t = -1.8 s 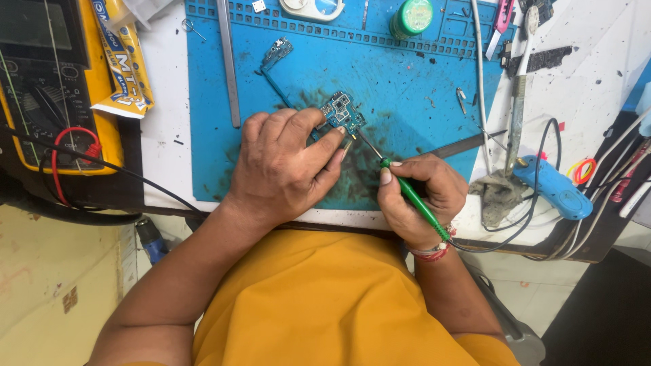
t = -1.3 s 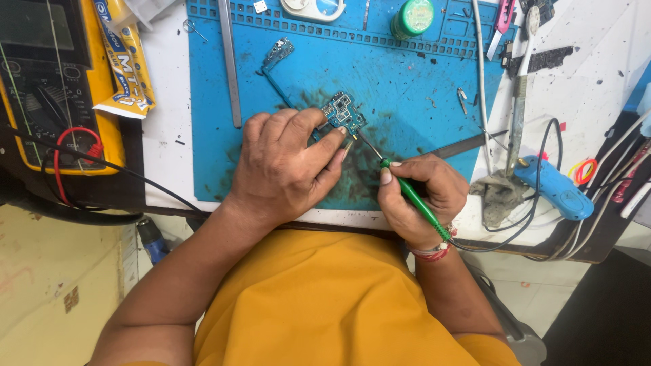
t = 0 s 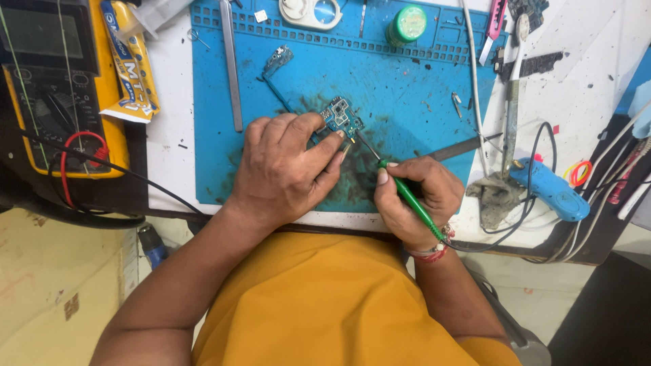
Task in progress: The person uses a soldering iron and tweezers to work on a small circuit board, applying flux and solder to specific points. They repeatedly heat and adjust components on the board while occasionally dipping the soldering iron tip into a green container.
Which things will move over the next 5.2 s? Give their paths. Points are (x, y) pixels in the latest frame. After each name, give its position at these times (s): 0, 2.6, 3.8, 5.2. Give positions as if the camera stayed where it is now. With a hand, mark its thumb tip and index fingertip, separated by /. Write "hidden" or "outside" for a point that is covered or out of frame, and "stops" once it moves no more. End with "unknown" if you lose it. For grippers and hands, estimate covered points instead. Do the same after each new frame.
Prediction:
white flux tube with green stripe: (159, 12) (159, 12) (124, 99) (286, 153)
metal tweezers: (231, 63) (231, 63) (228, 72) (426, 171)
left hand: (340, 157)/(338, 135) (218, 81)/(189, 46) (96, 123)/(122, 105) (248, 119)/(261, 121)
right hand: (385, 171)/(396, 172) outside (237, 92)/(214, 51) (387, 160)/(393, 150)

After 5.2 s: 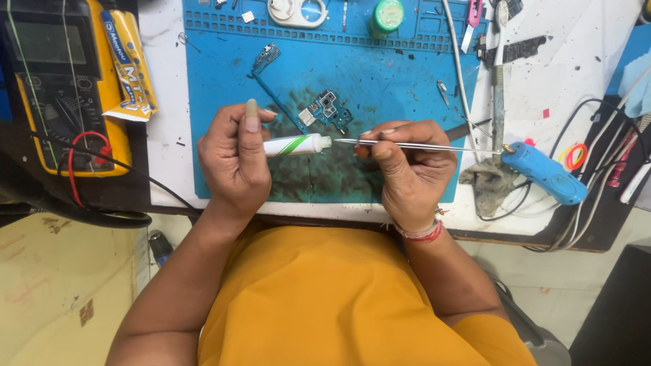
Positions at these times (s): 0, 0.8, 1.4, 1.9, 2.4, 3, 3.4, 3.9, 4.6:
right hand: (382, 148)/(389, 139) (379, 148)/(387, 140) (371, 149)/(377, 144) (371, 146)/(375, 147) (385, 141)/(385, 140) (378, 144)/(381, 140) (385, 139)/(382, 139) (379, 141)/(381, 139) (388, 140)/(388, 139)

